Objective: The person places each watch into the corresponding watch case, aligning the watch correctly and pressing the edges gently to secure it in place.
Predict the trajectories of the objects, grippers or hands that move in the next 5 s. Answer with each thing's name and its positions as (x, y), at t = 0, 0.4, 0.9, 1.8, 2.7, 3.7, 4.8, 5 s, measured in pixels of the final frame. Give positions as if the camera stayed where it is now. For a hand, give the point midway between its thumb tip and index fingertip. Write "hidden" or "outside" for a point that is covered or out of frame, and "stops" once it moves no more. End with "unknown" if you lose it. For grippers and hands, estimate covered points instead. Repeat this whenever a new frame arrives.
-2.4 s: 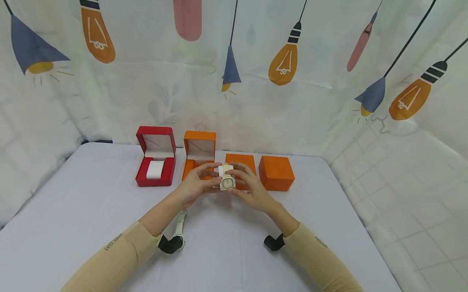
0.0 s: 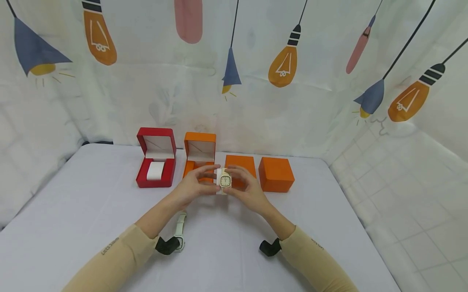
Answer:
cream watch on a white cushion: (224, 181) (223, 181) (221, 181) (206, 175) (197, 169) stops
left hand: (212, 178) (210, 180) (209, 181) (194, 174) (185, 168) (189, 169) (175, 156) (172, 149)
right hand: (217, 181) (215, 181) (216, 182) (216, 186) (216, 193) (212, 193) (206, 171) (207, 159)

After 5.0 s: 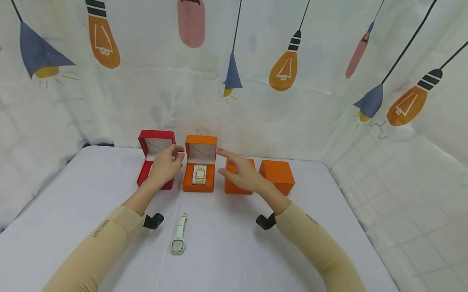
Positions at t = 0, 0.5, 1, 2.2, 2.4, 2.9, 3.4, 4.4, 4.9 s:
left hand: (174, 152) (179, 140) (181, 136) (185, 139) (184, 140) (183, 146) (182, 150) (181, 156) (181, 158)
right hand: (209, 162) (207, 142) (204, 138) (203, 141) (203, 142) (202, 147) (202, 150) (201, 156) (201, 159)

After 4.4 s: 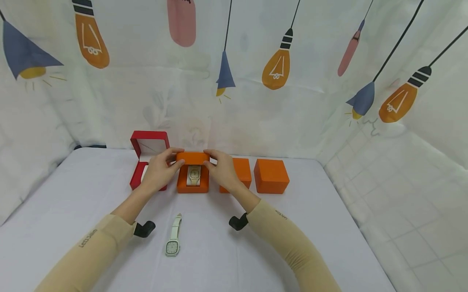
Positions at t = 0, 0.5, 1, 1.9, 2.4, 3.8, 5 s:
left hand: (174, 157) (174, 159) (175, 160) (176, 172) (177, 175) (172, 174) (152, 166)
right hand: (194, 157) (194, 159) (193, 160) (193, 174) (193, 176) (196, 181) (177, 219)

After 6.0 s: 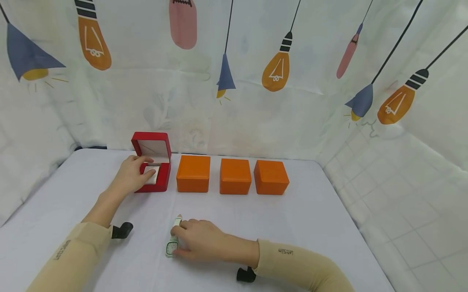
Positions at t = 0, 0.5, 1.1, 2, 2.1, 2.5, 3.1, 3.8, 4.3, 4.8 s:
pale green watch: (173, 243) (170, 242) (171, 243) (174, 231) (175, 229) (176, 229) (175, 230) (173, 228) (175, 221) (178, 215)
right hand: (164, 248) (162, 252) (159, 252) (165, 235) (166, 232) (168, 231) (167, 236) (165, 236) (166, 225) (168, 219)

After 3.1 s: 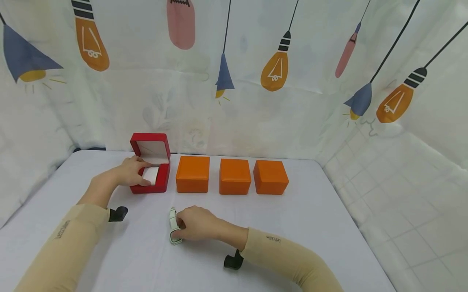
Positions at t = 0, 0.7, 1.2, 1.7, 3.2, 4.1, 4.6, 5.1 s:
pale green watch: (175, 231) (173, 229) (175, 222) (177, 216) (190, 207) (200, 203) (202, 198) (205, 193)
white watch cushion: (150, 175) (150, 175) (149, 175) (149, 174) (148, 174) (147, 169) (146, 164) (145, 164)
left hand: (140, 177) (140, 177) (141, 176) (143, 176) (139, 171) (137, 165) (136, 159) (133, 159)
right hand: (167, 237) (165, 237) (165, 226) (168, 220) (181, 206) (191, 202) (194, 197) (198, 191)

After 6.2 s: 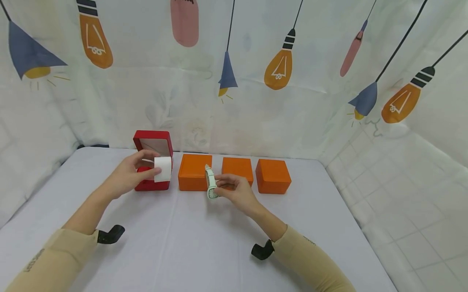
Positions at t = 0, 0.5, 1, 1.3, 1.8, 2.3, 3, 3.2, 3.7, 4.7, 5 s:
white watch cushion: (162, 169) (174, 176) (187, 183) (192, 186) (197, 188) stops
left hand: (150, 165) (162, 171) (177, 179) (183, 182) (189, 183) (194, 184) (194, 186) (193, 185) (191, 183) stops
right hand: (206, 186) (205, 186) (204, 187) (203, 187) (204, 187) (204, 188) (202, 191) (202, 192) (200, 194) stops

